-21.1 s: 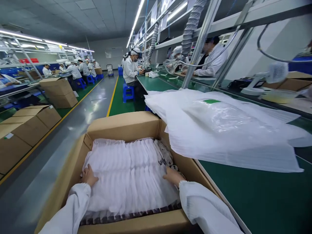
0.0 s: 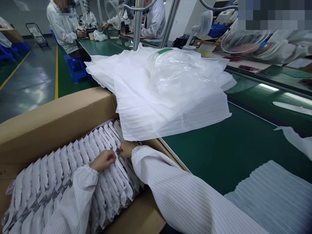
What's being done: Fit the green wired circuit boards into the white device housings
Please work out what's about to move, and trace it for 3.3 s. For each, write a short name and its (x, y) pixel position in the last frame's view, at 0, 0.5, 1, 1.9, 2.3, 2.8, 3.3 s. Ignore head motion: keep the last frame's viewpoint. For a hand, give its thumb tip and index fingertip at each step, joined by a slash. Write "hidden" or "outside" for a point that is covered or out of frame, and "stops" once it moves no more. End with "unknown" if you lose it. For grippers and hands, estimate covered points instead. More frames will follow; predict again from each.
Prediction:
left hand: (116, 158)/(117, 160) (116, 162)/(116, 167) (114, 156)/(115, 159) (112, 167)/(109, 171) (110, 166)/(107, 168) (111, 163)/(109, 166) (114, 160)/(113, 164)
right hand: (120, 156)/(122, 152) (118, 156)/(120, 154) (114, 160)/(116, 156) (112, 154)/(116, 154) (109, 155)/(113, 147) (112, 153)/(115, 151) (104, 151)/(108, 154)

